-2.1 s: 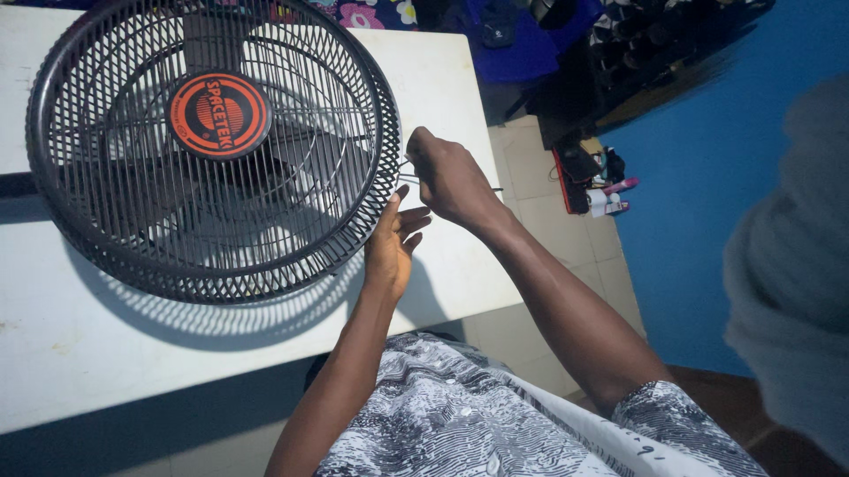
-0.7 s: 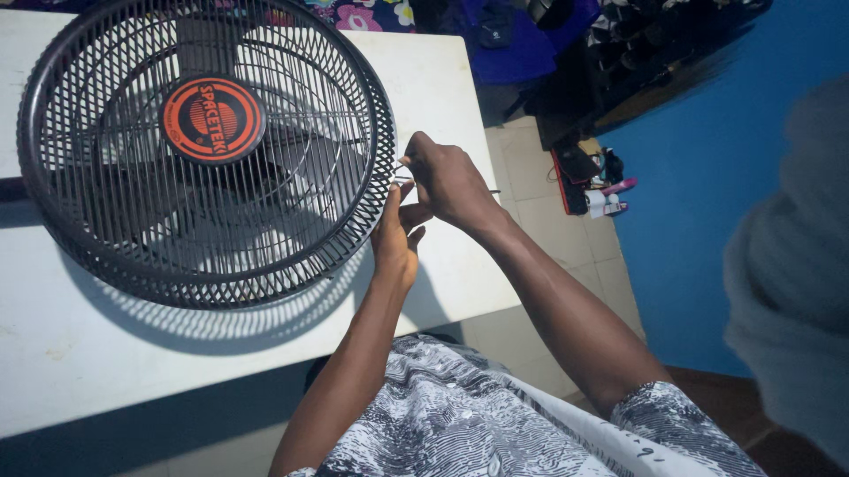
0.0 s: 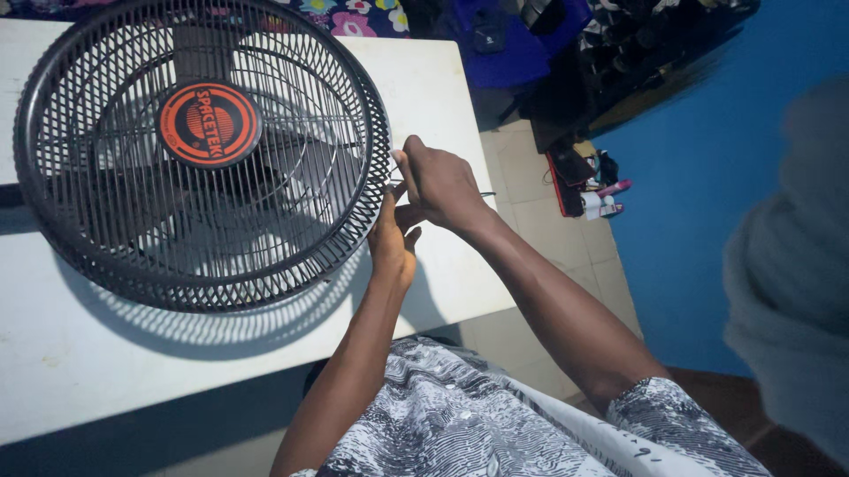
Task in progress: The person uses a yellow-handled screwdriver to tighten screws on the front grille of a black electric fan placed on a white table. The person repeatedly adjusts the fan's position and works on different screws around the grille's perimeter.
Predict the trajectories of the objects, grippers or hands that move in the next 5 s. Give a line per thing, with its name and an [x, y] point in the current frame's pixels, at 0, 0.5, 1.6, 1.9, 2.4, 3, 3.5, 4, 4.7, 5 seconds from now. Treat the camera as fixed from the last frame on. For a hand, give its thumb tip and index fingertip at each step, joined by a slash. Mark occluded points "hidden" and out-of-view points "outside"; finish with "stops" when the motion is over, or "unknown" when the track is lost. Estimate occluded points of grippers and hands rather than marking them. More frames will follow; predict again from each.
black electric fan: [207, 148] [210, 151] [211, 150] [215, 143] [239, 145] [256, 144] [251, 142] [235, 133] stops
yellow-handled screwdriver: [399, 163] hidden [399, 161] [404, 160] [421, 160] [428, 166] [419, 151] [410, 143] [409, 149] [408, 141]
left hand: [386, 192]/[405, 185] [386, 194]/[407, 192] [386, 195]/[409, 194] [410, 208]/[425, 206] [405, 217]/[378, 145] [393, 224]/[398, 144] [393, 227]/[391, 138] [382, 223]/[383, 133] stops
right hand: [396, 156]/[412, 162] [390, 161]/[410, 175] [402, 164]/[412, 153] [409, 164]/[419, 158] [417, 164]/[426, 159] [422, 167]/[434, 167] [419, 157]/[426, 150] [409, 140]/[424, 156] [404, 147]/[422, 147] [404, 140]/[427, 152]

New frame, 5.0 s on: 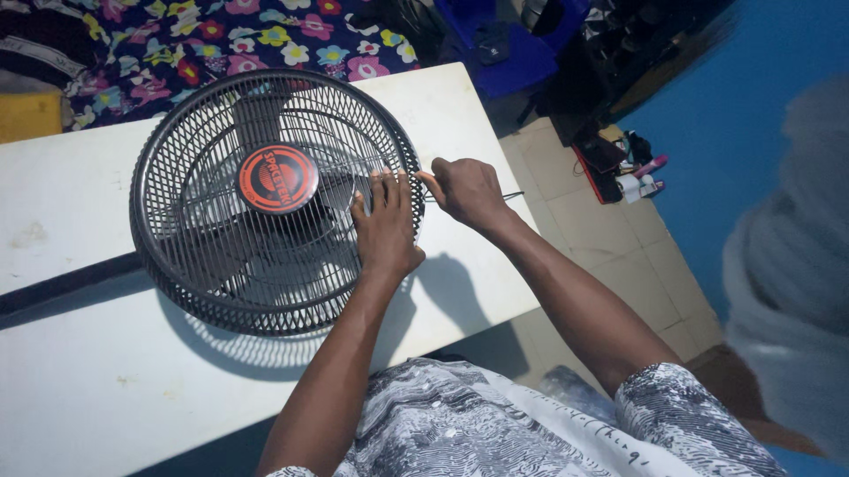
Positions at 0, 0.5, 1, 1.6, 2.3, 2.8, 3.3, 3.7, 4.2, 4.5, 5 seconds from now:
yellow-handled screwdriver: [423, 176] [430, 182] [432, 182] [434, 183] hidden hidden hidden [433, 190] stops
right hand: [419, 176]/[442, 182] [430, 182]/[440, 179] [421, 182]/[443, 194] [434, 178]/[437, 167] [421, 184]/[441, 189] [425, 176]/[441, 185] [426, 179]/[441, 189] [431, 171]/[447, 192] [437, 184]/[440, 179] [428, 185]/[440, 181] [422, 176]/[442, 181]

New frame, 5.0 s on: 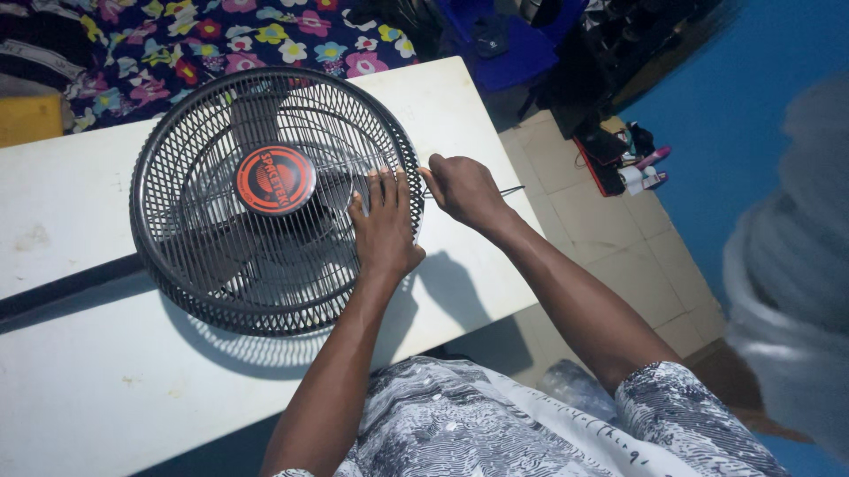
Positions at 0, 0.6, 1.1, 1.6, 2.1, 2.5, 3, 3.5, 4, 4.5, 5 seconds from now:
yellow-handled screwdriver: [427, 185] [429, 187] [431, 189] [433, 187] [432, 188] [432, 189] [432, 190] [434, 188] [436, 187] [443, 179] [450, 171]
right hand: [418, 172]/[439, 177] [431, 179]/[442, 179] [428, 180]/[447, 200] [436, 172]/[447, 183] [423, 182]/[438, 190] [423, 178]/[443, 198] [432, 183]/[444, 190] [424, 179]/[442, 195] [437, 171]/[445, 177] [423, 180]/[438, 190] [454, 163]/[464, 183]

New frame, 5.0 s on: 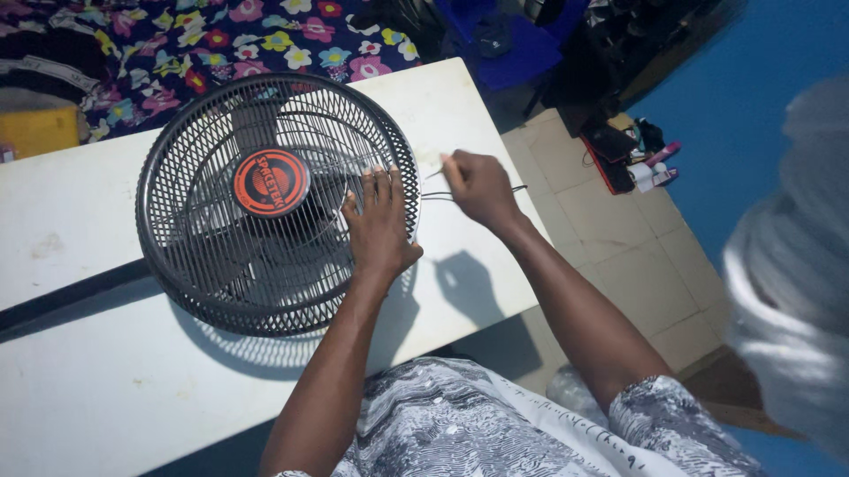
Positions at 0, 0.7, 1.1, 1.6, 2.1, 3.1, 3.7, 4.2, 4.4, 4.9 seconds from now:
black electric fan: [276, 204] [314, 199] [352, 197] [357, 207] [369, 193] [385, 159] stops
yellow-handled screwdriver: [443, 168] [457, 189] [452, 197] [463, 208] [511, 237] [478, 260] hidden hidden hidden hidden
small dark screw: hidden hidden hidden hidden hidden [439, 263] hidden hidden hidden [546, 212]
left hand: [413, 249]/[392, 170] [420, 249]/[401, 166] [431, 252]/[412, 170] [432, 252]/[415, 175] [428, 254]/[405, 198] [401, 250]/[402, 241] [433, 224]/[435, 212] [446, 214]/[447, 204] [448, 210]/[449, 203] [440, 209]/[444, 199]
right hand: [447, 161]/[458, 181] [465, 189]/[445, 198] [464, 193]/[449, 201] [473, 208]/[459, 216] [519, 230]/[515, 250] [472, 249]/[469, 243] [419, 273]/[421, 269] [441, 270]/[442, 265] [478, 243]/[483, 245] [497, 240]/[505, 234]

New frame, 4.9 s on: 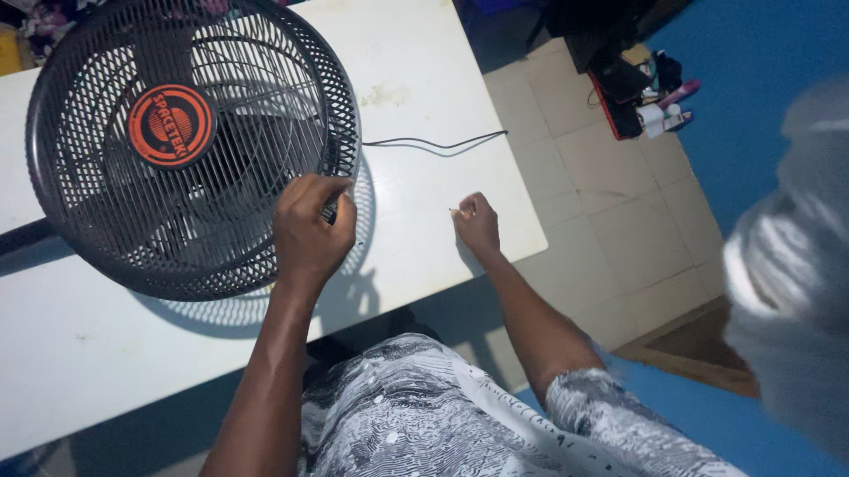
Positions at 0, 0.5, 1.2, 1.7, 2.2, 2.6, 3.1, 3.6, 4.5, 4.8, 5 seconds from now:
black electric fan: [194, 146] [194, 146] [194, 146] [194, 146] [194, 146] [194, 146] [194, 146] [194, 146] [218, 122] [253, 112] [276, 101]
yellow-handled screwdriver: hidden [384, 237] hidden hidden [488, 192] [475, 168] [470, 182] [475, 194] [441, 216] [442, 218] [452, 210]
small dark screw: hidden hidden hidden hidden [471, 180] [453, 155] [448, 160] [455, 169] hidden hidden hidden
left hand: [341, 196]/[345, 184] [350, 199]/[351, 186] [366, 200]/[370, 187] [367, 197]/[374, 185] [388, 194]/[397, 183] [347, 204]/[351, 180] [293, 232]/[289, 210] [334, 238]/[339, 244] [304, 227]/[330, 248] [341, 221]/[351, 232] [358, 209]/[367, 219]
right hand: [453, 212]/[462, 207] [379, 244]/[385, 233] [364, 237]/[366, 225] [434, 212]/[436, 211] [476, 180]/[475, 182] [458, 160]/[457, 157] [454, 163]/[451, 165] [460, 173]/[454, 174] [423, 200]/[421, 204] [425, 200]/[424, 207] [436, 192]/[434, 197]

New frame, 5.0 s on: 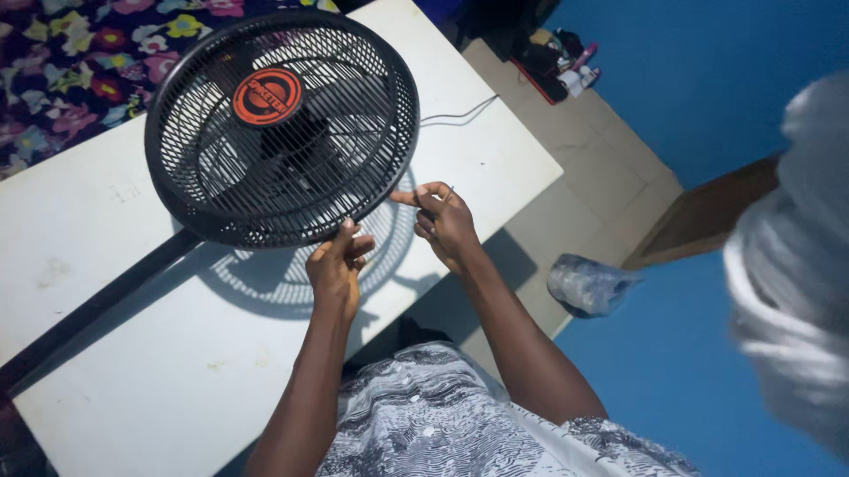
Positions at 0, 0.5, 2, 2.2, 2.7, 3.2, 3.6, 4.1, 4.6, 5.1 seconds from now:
black electric fan: [281, 129] [243, 161] [85, 193] [74, 197] [80, 197] [85, 199] stops
yellow-handled screwdriver: [442, 201] [428, 213] [422, 209] [413, 207] [382, 213] [384, 219] [384, 218] hidden hidden hidden
small dark screw: hidden hidden [385, 207] [377, 205] [351, 207] [356, 211] [357, 212] hidden hidden hidden
left hand: [349, 225]/[357, 232] [350, 224]/[366, 227] [304, 220]/[366, 228] [313, 225]/[367, 229] [321, 228]/[371, 231] stops
right hand: [422, 188]/[421, 193] [403, 201]/[405, 208] [387, 211]/[390, 204] [381, 208]/[385, 203] [355, 213]/[353, 206] [365, 215]/[356, 208] [363, 215]/[358, 211] [369, 218]/[352, 210] [376, 217]/[356, 208] [370, 218]/[350, 212]

